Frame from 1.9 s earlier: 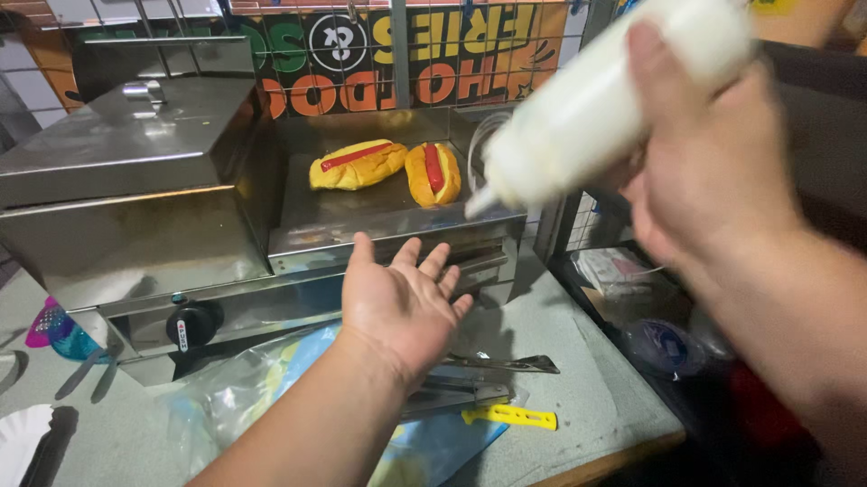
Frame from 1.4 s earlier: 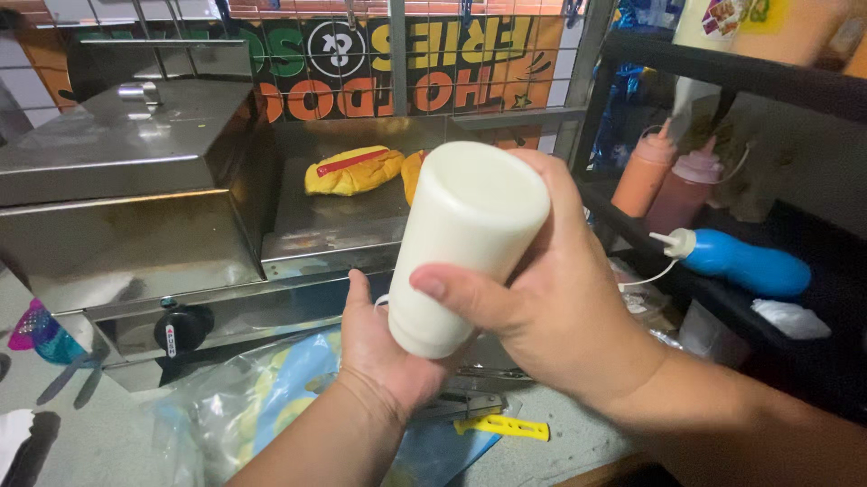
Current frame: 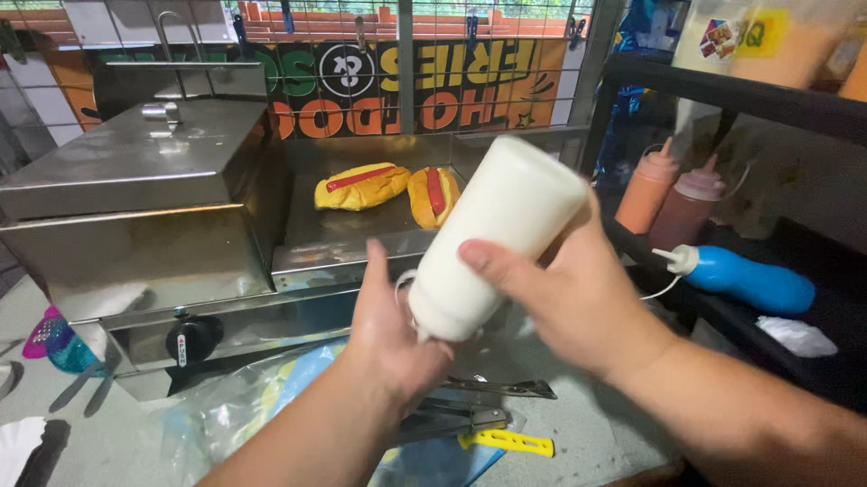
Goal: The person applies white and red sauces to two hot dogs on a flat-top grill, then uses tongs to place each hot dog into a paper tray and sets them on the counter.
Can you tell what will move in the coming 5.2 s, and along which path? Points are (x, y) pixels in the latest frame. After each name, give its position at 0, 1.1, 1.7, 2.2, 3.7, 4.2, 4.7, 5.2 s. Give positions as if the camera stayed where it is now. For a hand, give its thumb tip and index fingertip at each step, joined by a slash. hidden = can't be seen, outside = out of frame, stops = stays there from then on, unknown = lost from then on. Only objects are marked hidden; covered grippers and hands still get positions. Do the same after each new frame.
white sauce squeeze bottle: (494, 241) (535, 183) (535, 146) (515, 123) (470, 85) (461, 91) stops
left hand: (369, 248)/(467, 258) (357, 192)/(444, 200) (447, 160)/(451, 178) (430, 142)/(436, 150) (376, 127)/(379, 130) (371, 135)/(375, 134) (378, 134)/(379, 134) (381, 133)/(384, 138)
right hand: (477, 249)/(513, 176) (561, 138)/(563, 137) (557, 97)/(545, 116) (530, 78)/(526, 97) (459, 62)/(464, 53) (447, 69)/(454, 62) stops

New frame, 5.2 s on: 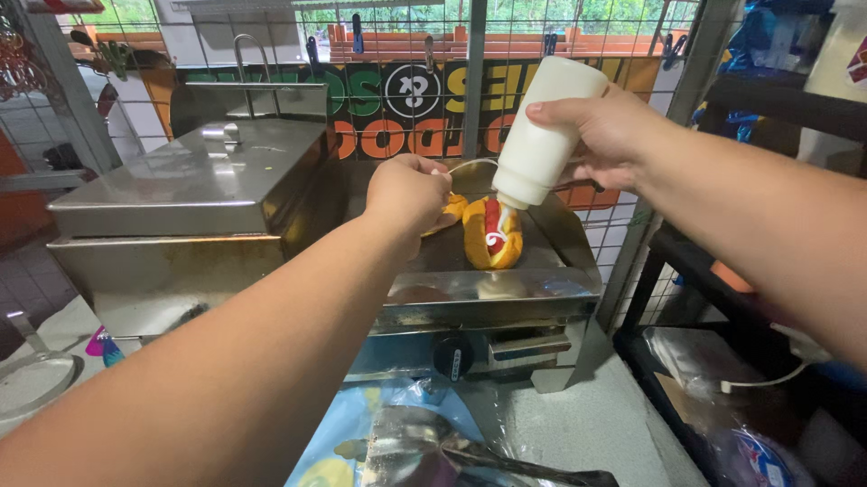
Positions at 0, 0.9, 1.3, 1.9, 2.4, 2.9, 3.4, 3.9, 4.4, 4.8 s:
white sauce squeeze bottle: (546, 134) (547, 135) (540, 128) (546, 127) (539, 125) (544, 124) (540, 123) (544, 121) (541, 120) (537, 115)
left hand: (446, 176)/(448, 180) (455, 172)/(457, 176) (448, 167)/(449, 172) (459, 170)/(459, 171) (452, 170)/(451, 167) (462, 170)/(460, 165) (462, 170)/(460, 163) (462, 161)/(459, 163) (462, 160)/(459, 161) (459, 151)/(461, 153)
right hand: (531, 112)/(538, 99) (533, 115)/(537, 99) (525, 107)/(529, 96) (529, 109)/(534, 95) (522, 104)/(527, 94) (528, 104)/(535, 92) (522, 103)/(530, 91) (526, 101)/(539, 88) (524, 103)/(538, 86) (521, 97)/(543, 76)

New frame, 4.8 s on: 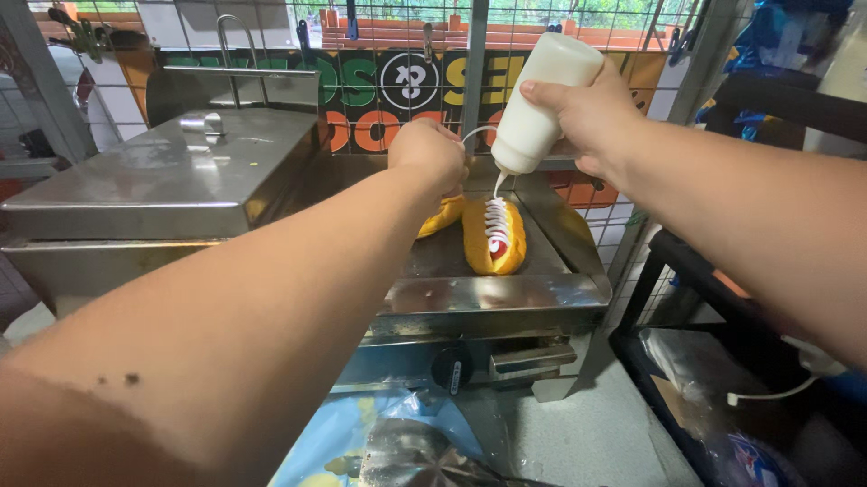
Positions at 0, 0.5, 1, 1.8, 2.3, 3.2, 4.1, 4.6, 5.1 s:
white sauce squeeze bottle: (543, 106) (544, 105) (544, 106) (586, 108) (596, 99) (485, 117) (458, 125) (449, 124) (450, 126)
left hand: (459, 143)/(461, 145) (459, 140)/(462, 143) (463, 142)/(465, 146) (482, 132)/(484, 141) (487, 132)/(483, 142) (380, 112)/(387, 89) (364, 132)/(365, 120) (359, 135)/(361, 118) (353, 140)/(358, 123)
right hand: (526, 86)/(550, 65) (526, 88)/(550, 67) (524, 92)/(545, 68) (587, 76)/(599, 76) (607, 59)/(607, 71) (473, 88)/(487, 79) (442, 106)/(448, 93) (434, 103)/(439, 92) (436, 104)/(446, 96)

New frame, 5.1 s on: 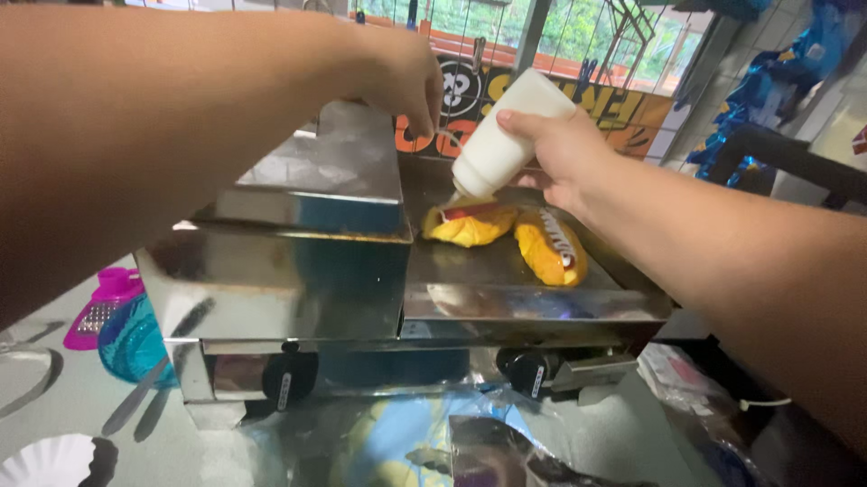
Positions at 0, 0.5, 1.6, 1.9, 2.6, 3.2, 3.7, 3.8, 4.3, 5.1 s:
white sauce squeeze bottle: (509, 135) (506, 130) (515, 135) (521, 136) (515, 137) (528, 135) (520, 136) (519, 137) (531, 137) (532, 133)
left hand: (414, 138)/(417, 122) (417, 139)/(427, 129) (426, 144)/(435, 136) (432, 145)/(439, 135) (430, 150)/(435, 140) (435, 151)/(442, 141) (438, 147)/(443, 140) (439, 148)/(441, 141) (444, 151)/(447, 141) (446, 143)/(451, 137)
right hand: (503, 114)/(507, 108) (497, 110)/(505, 99) (506, 115)/(512, 103) (511, 116)/(515, 104) (504, 120)/(512, 106) (518, 118)/(519, 105) (509, 118)/(519, 103) (508, 120)/(521, 104) (520, 118)/(522, 105) (521, 115)/(531, 99)

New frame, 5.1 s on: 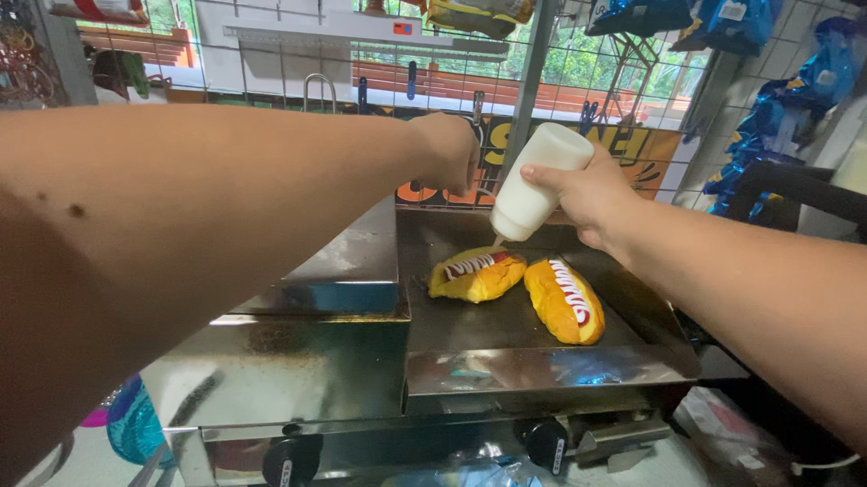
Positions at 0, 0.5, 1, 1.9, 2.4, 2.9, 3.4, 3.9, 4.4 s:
white sauce squeeze bottle: (539, 183) (545, 179) (546, 175) (555, 175) (563, 171) (564, 167) (592, 181) (626, 184) (738, 214)
left hand: (455, 196)/(460, 189) (460, 197)/(467, 190) (460, 193)/(469, 188) (475, 188)/(476, 186) (482, 192)/(482, 185) (481, 191)/(483, 185) (496, 176)/(495, 171) (514, 185)/(511, 175) (602, 238)/(602, 232)
right hand: (526, 168)/(536, 150) (531, 165)/(541, 148) (532, 164)/(553, 143) (543, 164)/(566, 145) (550, 160)/(572, 137) (555, 157)/(584, 137) (610, 154)/(597, 163) (667, 143)/(633, 163) (803, 151)/(721, 178)

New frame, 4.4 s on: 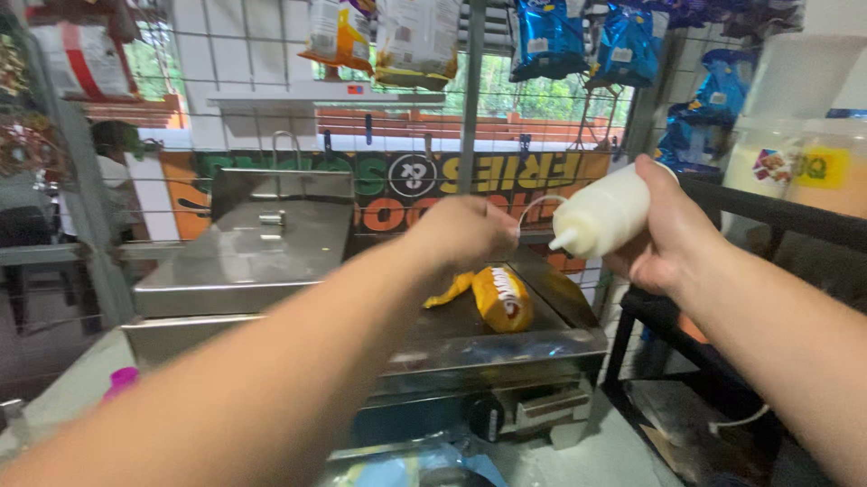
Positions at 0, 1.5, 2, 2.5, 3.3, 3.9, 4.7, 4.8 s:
white sauce squeeze bottle: (610, 210) (622, 258) (673, 287) (765, 390) (841, 354) (851, 366) stops
dark red sauce squeeze bottle: hidden (779, 318) (779, 318) (779, 318) (779, 318) (779, 318) (779, 318) (798, 319)
left hand: (513, 239)/(516, 235) (548, 248)/(537, 243) (675, 285)/(607, 241) (773, 378)/(719, 345) (794, 393)/(726, 343) (775, 383)/(694, 338) (756, 331)/(730, 275) (761, 329)/(738, 286)
right hand: (645, 158)/(600, 184) (664, 220)/(636, 236) (734, 265)/(674, 275) (745, 427)/(741, 339) (800, 369)/(837, 331) (812, 359)/outside (848, 397)/outside (851, 397)/outside

